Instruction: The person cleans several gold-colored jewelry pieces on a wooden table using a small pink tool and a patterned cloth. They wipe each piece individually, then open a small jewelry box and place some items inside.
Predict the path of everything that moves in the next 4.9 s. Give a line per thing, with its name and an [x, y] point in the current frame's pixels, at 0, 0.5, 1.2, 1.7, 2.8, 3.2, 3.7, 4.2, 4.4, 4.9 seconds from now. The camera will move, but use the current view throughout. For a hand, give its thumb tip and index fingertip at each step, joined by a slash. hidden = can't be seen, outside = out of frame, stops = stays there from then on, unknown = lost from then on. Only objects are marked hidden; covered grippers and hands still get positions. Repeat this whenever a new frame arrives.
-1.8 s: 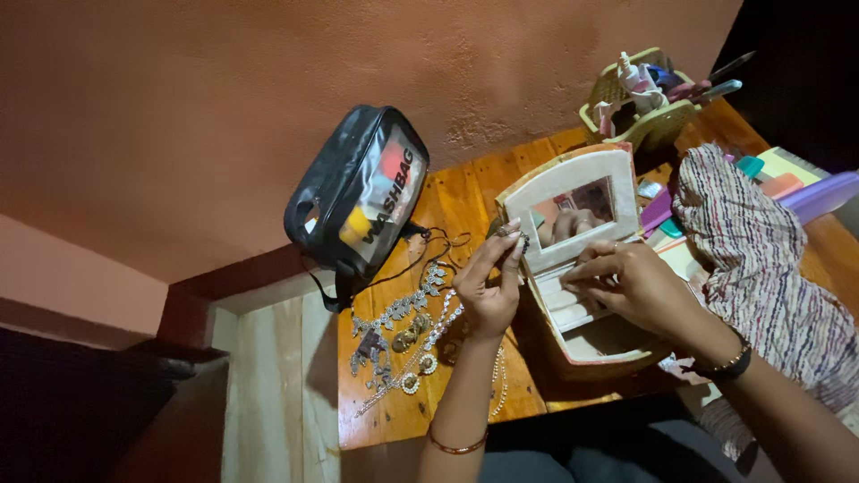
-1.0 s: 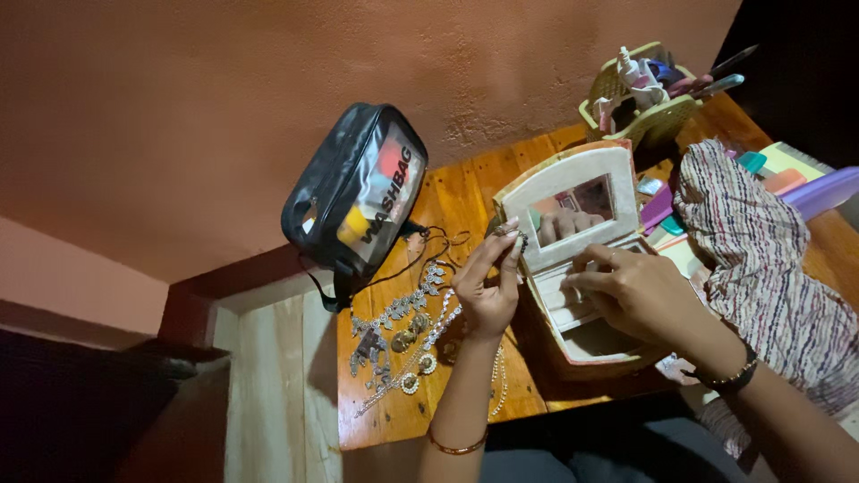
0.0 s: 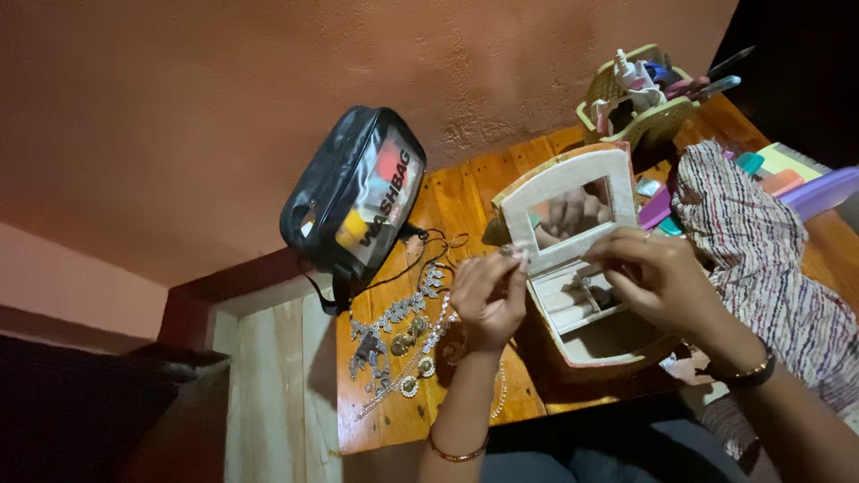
dark oxidized silver earring: [514, 251] [563, 276] [594, 280] [617, 287] [610, 287] hidden hidden hidden hidden hidden
left hand: [522, 261]/[517, 259] [567, 293]/[563, 286] [586, 294]/[564, 275] [575, 292]/[570, 282] [572, 290]/[567, 286] stops
right hand: [608, 271]/[590, 259] [585, 291]/[567, 264] [610, 270]/[597, 257] [627, 279]/[613, 267] [612, 285]/[602, 265] [607, 282]/[601, 275] [632, 274]/[591, 266] [612, 280]/[589, 268] [610, 278]/[595, 272] [611, 279]/[597, 270]

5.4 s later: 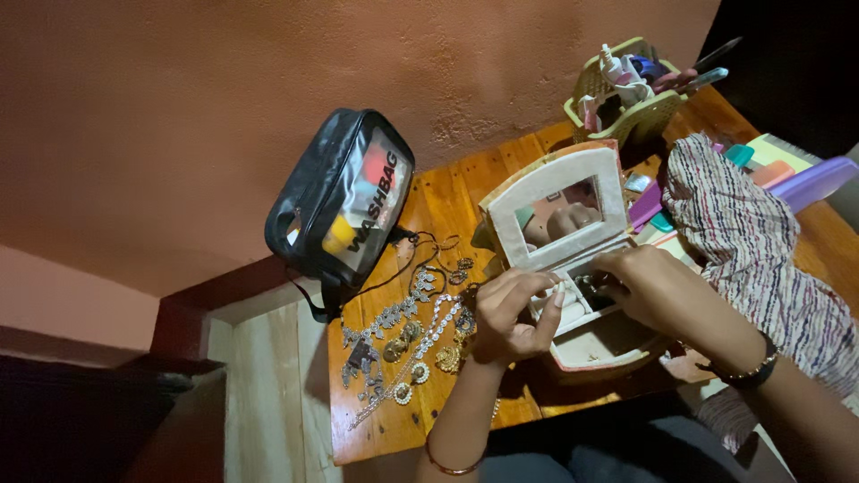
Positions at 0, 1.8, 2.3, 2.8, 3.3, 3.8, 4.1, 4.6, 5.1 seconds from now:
dark oxidized silver earring: [463, 321] [463, 321] [463, 321] [463, 321] [463, 321] [463, 321] [463, 321] [455, 316] [446, 325]
left hand: [554, 292]/[550, 285] outside/[551, 462] unknown
right hand: [607, 293]/[592, 272] [585, 285]/[586, 271] [563, 307]/[561, 294] [496, 362]/[492, 353] [453, 360]/[451, 349] [470, 357]/[457, 334] [478, 330]/[446, 304] [469, 314]/[454, 305] [462, 320]/[449, 308]

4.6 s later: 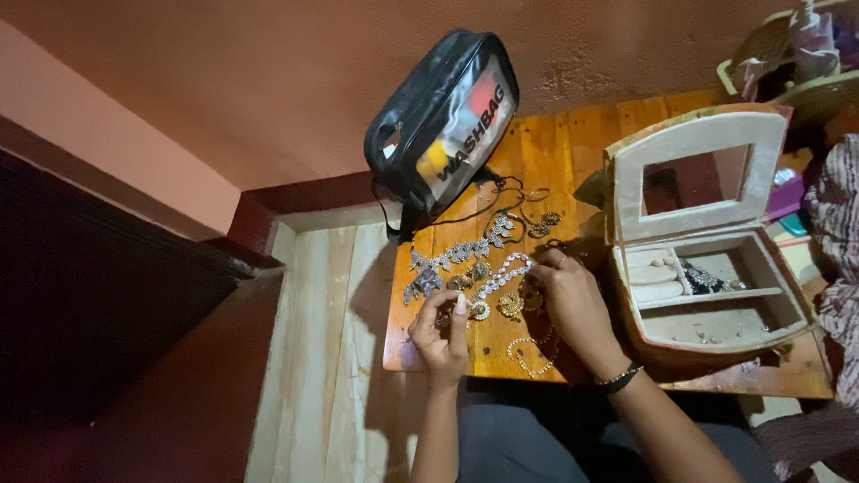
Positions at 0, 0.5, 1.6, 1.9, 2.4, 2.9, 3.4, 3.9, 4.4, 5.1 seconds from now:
dark oxidized silver earring: [533, 278] [526, 283] [732, 278] hidden hidden hidden [736, 274] [730, 277] [728, 282] [733, 283]
left hand: [460, 304]/[457, 296] [458, 301]/[457, 295] [664, 277]/[664, 252] [635, 263]/[631, 233] [626, 265]/[624, 235] [623, 264]/[621, 237] [624, 263]/[621, 235] [622, 263]/[620, 236] [622, 263]/[618, 235] [538, 227]/[531, 209]
right hand: [546, 280]/[531, 268] [541, 284]/[529, 268] [730, 273]/[723, 261] [726, 283]/[711, 270] [721, 281]/[701, 270] [729, 268]/[704, 256] [751, 270]/[737, 252] [732, 263]/[729, 252] [730, 276]/[727, 249] [623, 349]/[649, 337]

